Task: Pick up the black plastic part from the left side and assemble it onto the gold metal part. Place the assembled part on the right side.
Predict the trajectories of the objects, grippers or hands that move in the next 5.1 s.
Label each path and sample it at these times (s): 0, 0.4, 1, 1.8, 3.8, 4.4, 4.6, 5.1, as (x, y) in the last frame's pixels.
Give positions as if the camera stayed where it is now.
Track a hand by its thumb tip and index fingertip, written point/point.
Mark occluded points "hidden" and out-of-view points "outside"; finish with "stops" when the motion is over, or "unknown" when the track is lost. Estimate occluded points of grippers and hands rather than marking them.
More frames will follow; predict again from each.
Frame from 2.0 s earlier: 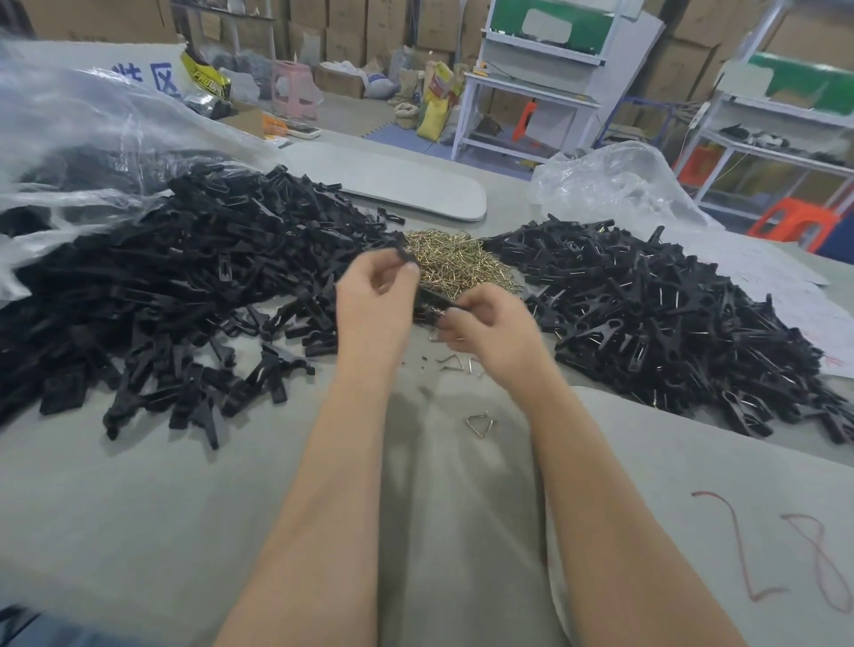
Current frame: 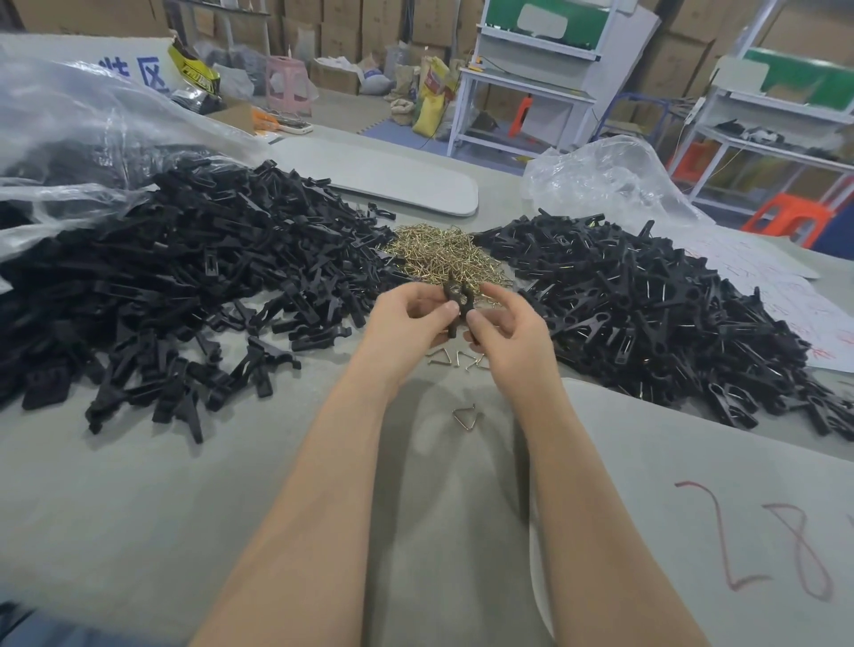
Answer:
black plastic clip: (455, 303) (420, 198) (418, 247) (464, 318) hidden (467, 316) (458, 308) (456, 301)
left hand: (451, 305)/(454, 297) (415, 212)/(423, 186) (419, 256)/(421, 241) (456, 319)/(459, 310) (372, 274)/(379, 260) (450, 322)/(454, 317) (445, 316)/(451, 305) (450, 316)/(453, 307)

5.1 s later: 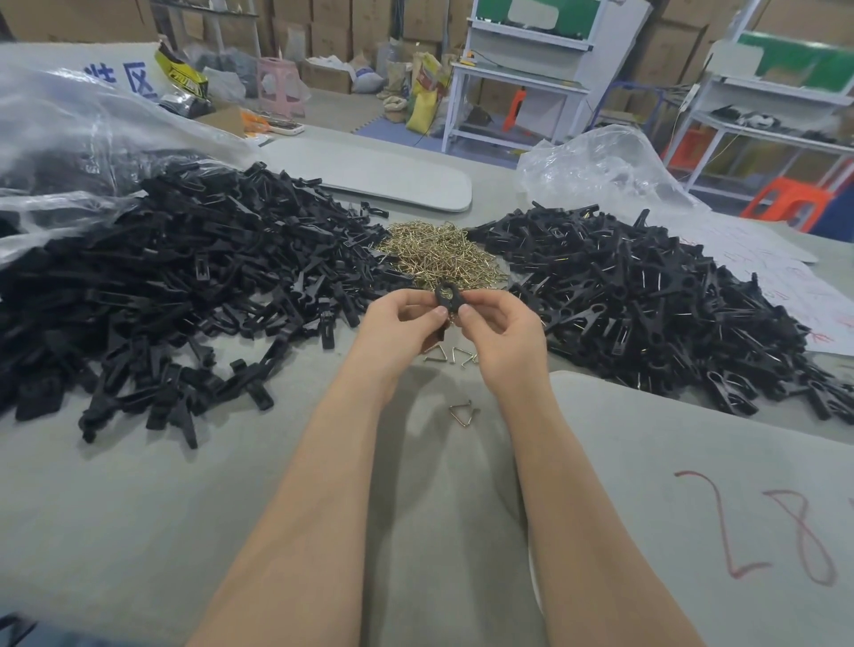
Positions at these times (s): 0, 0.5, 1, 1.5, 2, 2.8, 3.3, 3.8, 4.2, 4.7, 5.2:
black plastic clip: (448, 296) (446, 304) (457, 301) (396, 263) (420, 264) (468, 324) (475, 334) (493, 326) (478, 346) hidden hidden
gold metal spring: (436, 352) (436, 352) (436, 352) (432, 352) (449, 331) (496, 316) (490, 334) hidden hidden hidden hidden
left hand: (443, 312)/(446, 302) (445, 312)/(445, 303) (455, 296)/(454, 291) (388, 267)/(394, 273) (417, 281)/(419, 284) (463, 335)/(467, 317) (469, 345)/(470, 323) (499, 342)/(492, 319) (482, 355)/(482, 333) (285, 276)/(293, 258) (365, 277)/(353, 272)
right hand: (462, 309)/(459, 297) (460, 310)/(460, 305) (472, 303)/(460, 297) (434, 346)/(448, 334) (446, 334)/(447, 327) (500, 311)/(506, 313) (489, 324)/(504, 321) (505, 302)/(454, 334) (476, 315)/(466, 329) (387, 292)/(393, 271) (391, 286)/(390, 274)

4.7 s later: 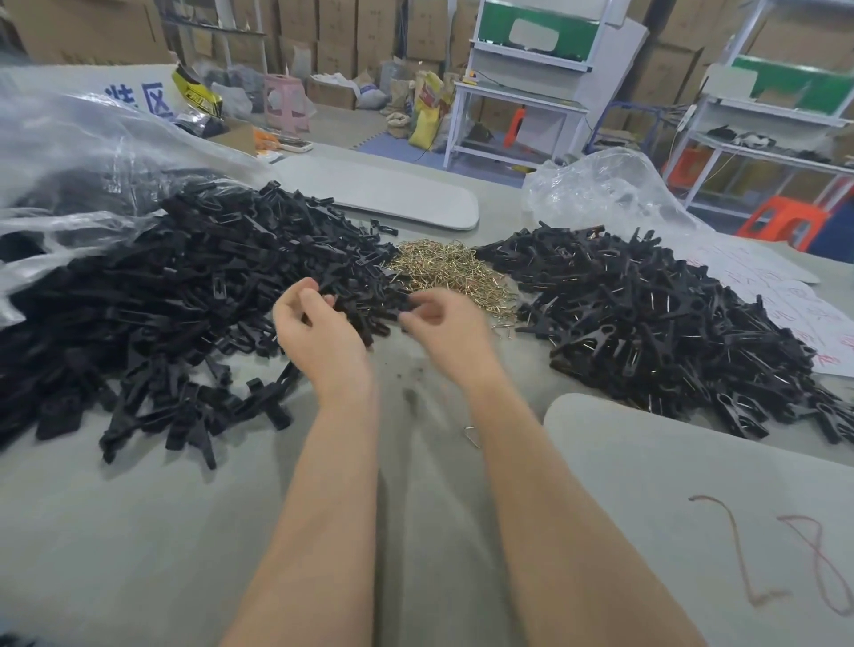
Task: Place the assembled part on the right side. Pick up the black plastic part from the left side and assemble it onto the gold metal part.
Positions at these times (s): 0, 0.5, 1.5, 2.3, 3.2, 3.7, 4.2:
black plastic clip: hidden (370, 309) (433, 317) (457, 309) (465, 320) (444, 294) (452, 304)
gold metal spring: hidden hidden (473, 377) (473, 377) (473, 377) (473, 373) (493, 334)
left hand: (304, 297)/(312, 279) (381, 298)/(369, 292) (431, 323)/(442, 308) (450, 327)/(460, 305) (457, 312)/(465, 304) (433, 306)/(434, 303) (451, 311)/(452, 321)
right hand: (402, 313)/(407, 291) (406, 306)/(404, 294) (477, 329)/(478, 309) (466, 319)/(459, 306) (480, 321)/(468, 314) (467, 369)/(478, 359) (501, 333)/(496, 328)

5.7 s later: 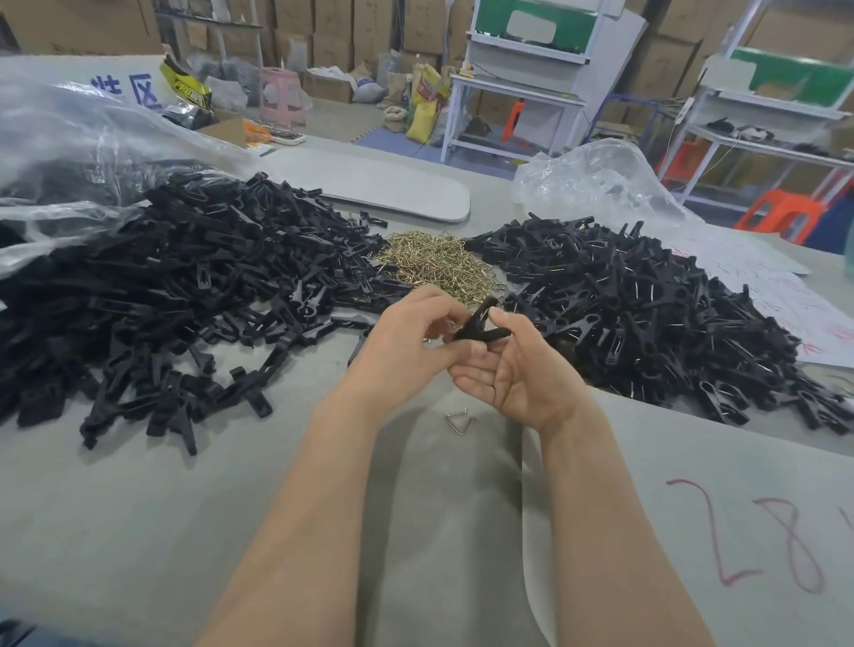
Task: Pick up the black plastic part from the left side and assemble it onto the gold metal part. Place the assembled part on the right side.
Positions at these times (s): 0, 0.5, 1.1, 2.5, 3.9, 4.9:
black plastic clip: (479, 327) (466, 341) hidden hidden hidden hidden
black plastic clip: hidden hidden hidden (444, 317) (391, 298) (460, 338)
gold metal spring: hidden hidden hidden hidden (422, 349) (475, 341)
left hand: (475, 348)/(477, 329) (472, 351)/(476, 326) (358, 316)/(351, 311) (440, 323)/(447, 304) (393, 287)/(395, 296) (452, 343)/(455, 328)
right hand: (480, 313)/(446, 344) (466, 314)/(458, 330) (403, 318)/(399, 301) (460, 318)/(455, 303) (420, 353)/(427, 341) (478, 332)/(489, 329)

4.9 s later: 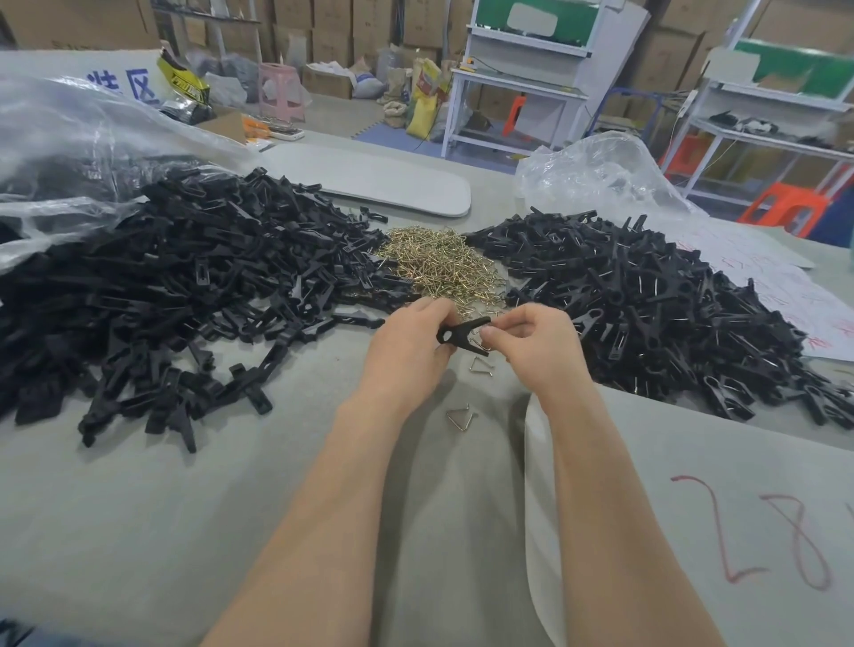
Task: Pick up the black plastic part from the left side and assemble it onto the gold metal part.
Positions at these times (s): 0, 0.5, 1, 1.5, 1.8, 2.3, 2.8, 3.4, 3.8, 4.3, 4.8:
black plastic clip: (462, 334) (472, 339) (475, 334) (482, 325) (452, 297) (426, 297) (443, 326) (451, 330) (458, 334) (467, 342) (465, 348)
left hand: (454, 339)/(456, 323) (466, 352)/(473, 333) (467, 346)/(474, 326) (483, 345)/(495, 324) (455, 316)/(453, 304) (432, 309)/(425, 304) (438, 340)/(444, 326) (446, 337)/(449, 326) (449, 341)/(455, 327) (461, 356)/(465, 342) (462, 360)/(464, 343)
right hand: (479, 327)/(491, 324) (487, 329)/(504, 325) (491, 323)/(507, 323) (481, 345)/(486, 336) (482, 335)/(476, 338) (475, 343)/(461, 316) (487, 328)/(482, 312) (484, 319)/(485, 323) (479, 325)/(480, 330) (479, 333)/(484, 342) (478, 335)/(486, 348)

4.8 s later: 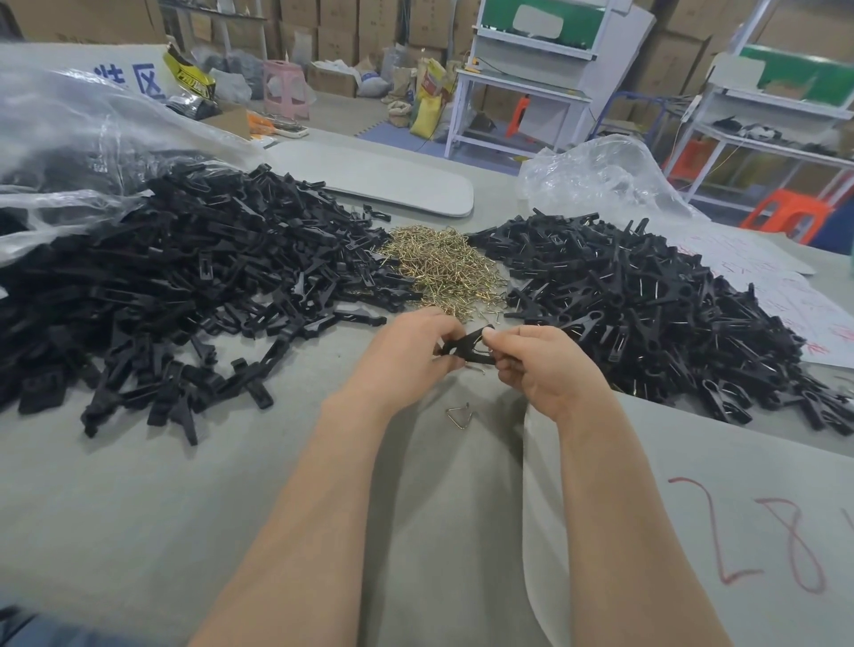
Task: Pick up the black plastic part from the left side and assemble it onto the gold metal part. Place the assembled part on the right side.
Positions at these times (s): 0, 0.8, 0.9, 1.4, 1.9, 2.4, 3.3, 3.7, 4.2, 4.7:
black plastic clip: (466, 347) (493, 321) (493, 320) (436, 301) (441, 320) (457, 330) (465, 334) (483, 330) (484, 315) hidden
gold metal spring: hidden hidden hidden hidden (475, 358) (486, 318) (482, 329) (493, 325) (491, 311) hidden
left hand: (463, 359)/(465, 342) (489, 339)/(493, 322) (490, 339)/(494, 320) (445, 312)/(430, 316) (439, 335)/(442, 320) (455, 346)/(458, 329) (463, 345)/(465, 331) (480, 346)/(483, 327) (486, 334)/(495, 314) (312, 273)/(315, 255)
right hand: (479, 334)/(486, 347) (478, 337)/(471, 337) (471, 340)/(465, 333) (471, 334)/(468, 305) (476, 354)/(472, 348) (491, 308)/(495, 311) (486, 317)/(484, 328) (483, 319)/(451, 338) (494, 288)/(454, 331) (497, 261)/(541, 243)

